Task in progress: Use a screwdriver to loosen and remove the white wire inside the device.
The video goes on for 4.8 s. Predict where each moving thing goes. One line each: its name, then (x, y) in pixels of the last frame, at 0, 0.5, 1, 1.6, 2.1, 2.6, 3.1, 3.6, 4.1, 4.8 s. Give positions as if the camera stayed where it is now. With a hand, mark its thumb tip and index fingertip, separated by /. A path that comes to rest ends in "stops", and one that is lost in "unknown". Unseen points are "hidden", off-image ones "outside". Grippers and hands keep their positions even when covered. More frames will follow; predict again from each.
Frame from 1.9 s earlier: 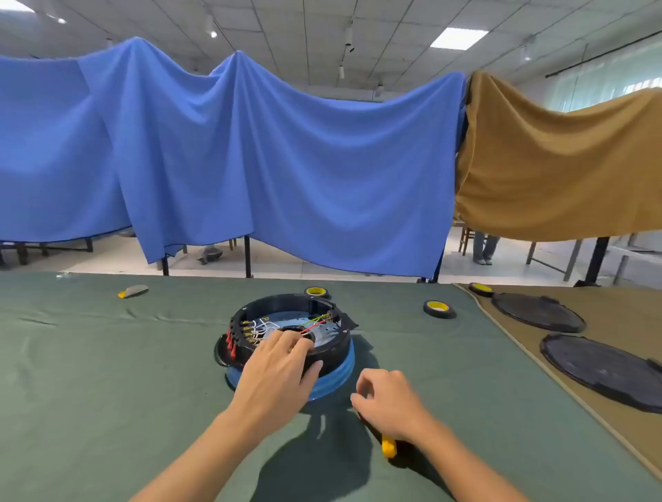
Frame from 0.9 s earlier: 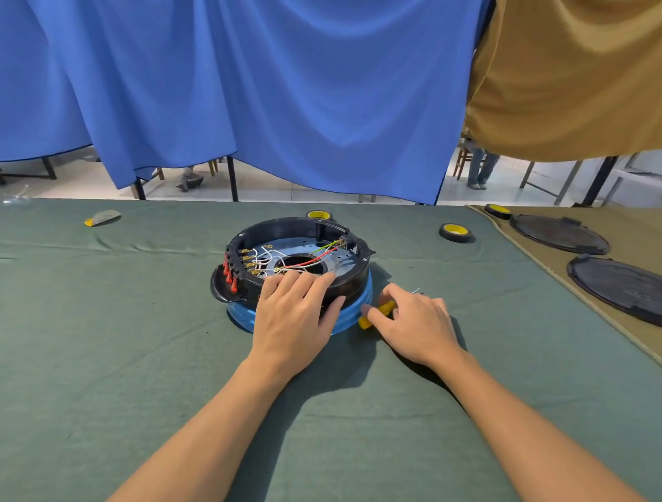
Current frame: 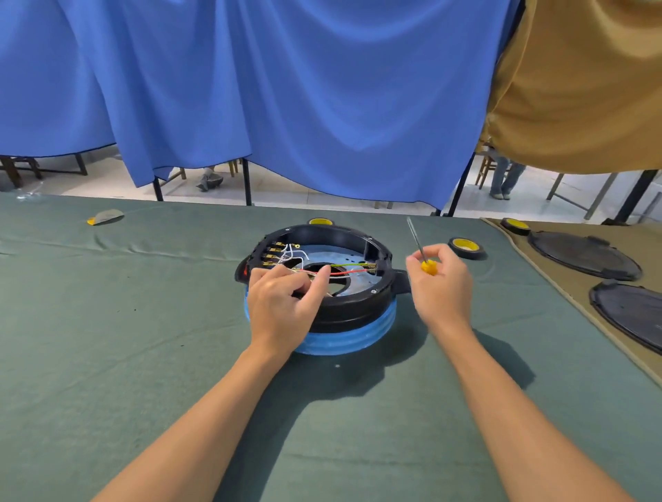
round black and blue device: (322, 287) (340, 285) (342, 279) (335, 273) (331, 277) (327, 273) stops
yellow-handled screwdriver: (425, 261) (398, 248) (400, 250) (402, 255) (405, 251) (422, 239) (419, 241) (413, 234) (404, 231) (403, 238)
left hand: (322, 269)/(311, 306) (304, 253)/(286, 249) (308, 251)/(293, 246) (318, 265)/(278, 246) (303, 249)/(277, 217) (395, 272)/(377, 267) (387, 295)/(368, 274) (391, 295)/(370, 273) (392, 294)/(386, 265) (392, 292)/(391, 262)
right hand: (413, 258)/(413, 261) (398, 260)/(393, 241) (388, 257)/(394, 251) (392, 257)/(411, 284) (397, 243)/(407, 267) (419, 238)/(418, 240) (408, 236)/(408, 235) (405, 228)/(402, 227) (398, 228)/(393, 232) (411, 234)/(406, 242)

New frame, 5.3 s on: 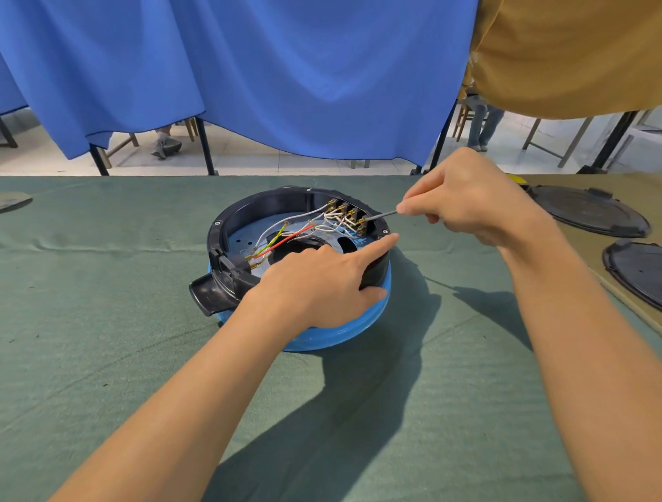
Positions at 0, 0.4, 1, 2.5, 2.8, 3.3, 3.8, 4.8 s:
round black and blue device: (297, 264) (298, 263) (298, 264) (297, 267) (294, 278) stops
yellow-handled screwdriver: (397, 211) (411, 211) (406, 217) (395, 181) (401, 183) (392, 205) (394, 202) (393, 200)
left hand: (389, 279)/(403, 221) (388, 281)/(405, 224) (388, 281)/(399, 222) (390, 280)/(397, 218) (395, 281)/(396, 219) (398, 297)/(400, 225) (399, 292)/(408, 227) (390, 293)/(407, 230)
right hand: (397, 205)/(399, 208) (400, 206)/(409, 214) (401, 214)/(405, 220) (380, 182)/(394, 179) (395, 174)/(410, 182) (389, 187)/(389, 204) (385, 185)/(395, 214) (384, 183)/(395, 210)

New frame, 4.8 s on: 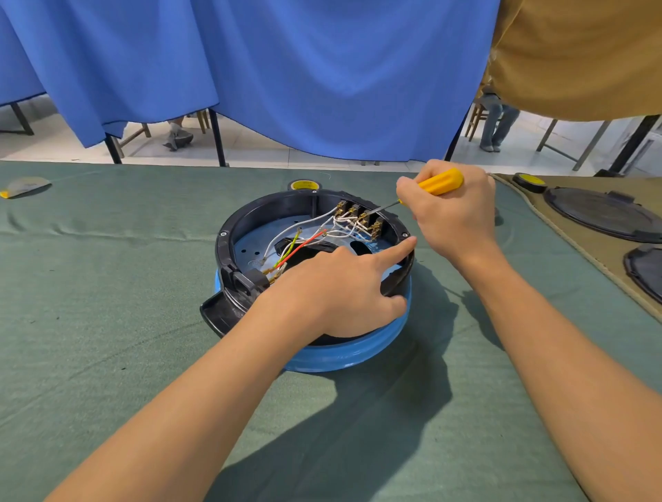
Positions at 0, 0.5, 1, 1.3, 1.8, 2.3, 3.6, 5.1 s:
yellow-handled screwdriver: (414, 195) (423, 206) (421, 204) (424, 209) (422, 207) (435, 196) (426, 193) (481, 202)
left hand: (408, 289)/(427, 226) (410, 288)/(427, 225) (410, 288)/(427, 224) (408, 287)/(428, 223) (424, 291)/(426, 228) (323, 246)/(336, 239) (312, 259)/(315, 271) (403, 185)/(387, 182)
right hand: (405, 177)/(415, 205) (418, 200)/(431, 208) (420, 192)/(423, 214) (422, 201)/(442, 215) (419, 195)/(435, 213) (430, 184)/(447, 201) (422, 177)/(424, 201) (430, 189)/(428, 209)

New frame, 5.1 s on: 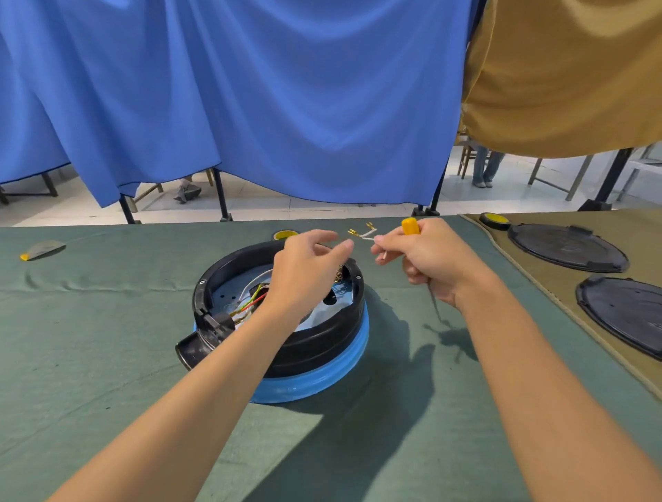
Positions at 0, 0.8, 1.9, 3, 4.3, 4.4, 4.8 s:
round black and blue device: (279, 319) (277, 319) (270, 327) (260, 325) stops
yellow-handled screwdriver: (418, 248) (421, 275) (395, 237) (356, 252) (371, 243) (366, 240) (369, 252)
branched white wire with brass terminals: (369, 237) (404, 285) (404, 290) (404, 290) hidden hidden hidden
left hand: (349, 238)/(340, 234) (375, 287)/(363, 267) (351, 323)/(364, 285) (347, 319)/(363, 271) (349, 319)/(363, 276) stops
right hand: (375, 239)/(375, 255) (410, 282)/(424, 281) (416, 169)/(384, 237) (351, 235)/(356, 256) (366, 242)/(372, 242) (362, 234)/(364, 247) (359, 237)/(360, 263)

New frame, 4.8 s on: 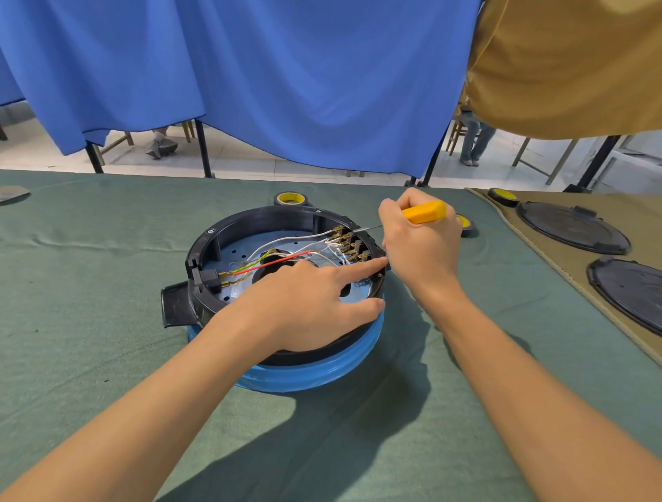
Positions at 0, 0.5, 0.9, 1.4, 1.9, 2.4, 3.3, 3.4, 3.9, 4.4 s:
yellow-handled screwdriver: (403, 218) (402, 233) (401, 226) (389, 229) (399, 223) (399, 217) (403, 224) (403, 227) (428, 234) (412, 250)
left hand: (387, 291)/(396, 244) (386, 291)/(393, 246) (383, 289)/(397, 242) (384, 289)/(388, 249) (385, 292)/(396, 245) (383, 289)/(394, 243) (384, 292)/(396, 250) (383, 293)/(397, 250) (375, 263)/(376, 252) (313, 249)/(310, 230)
right hand: (392, 201)/(392, 229) (388, 208)/(387, 241) (393, 219)/(400, 230) (372, 205)/(379, 236) (391, 217)/(399, 225) (382, 208)/(389, 228) (391, 220)/(407, 224) (389, 223)/(405, 225) (422, 219)/(419, 237) (402, 229)/(399, 256)

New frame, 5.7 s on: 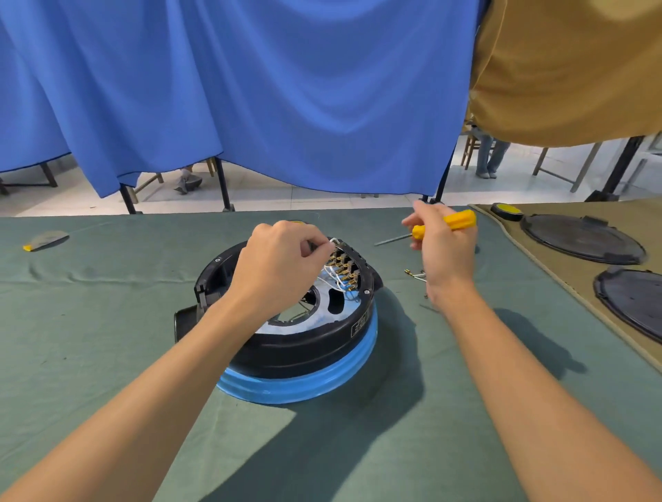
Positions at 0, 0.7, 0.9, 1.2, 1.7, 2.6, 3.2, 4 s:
yellow-handled screwdriver: (422, 231) (457, 234) (463, 241) (472, 262) (451, 259) (456, 218) (391, 228) (372, 233)
short white wire with brass terminals: (333, 248) (415, 239) (437, 258) (458, 283) (435, 277) (435, 277) (435, 277) hidden
left hand: (329, 238)/(330, 253) (393, 230)/(394, 248) (405, 263)/(389, 242) (412, 304)/(399, 279) (411, 308)/(400, 283) (366, 330)/(382, 272) (392, 315)/(382, 262) (392, 338)/(384, 271)
right hand: (416, 203)/(402, 225) (406, 242)/(409, 245) (437, 255)/(439, 259) (466, 274)/(472, 267) (458, 273)/(448, 263) (436, 171)/(413, 213) (383, 209)/(380, 225) (346, 212)/(355, 236)

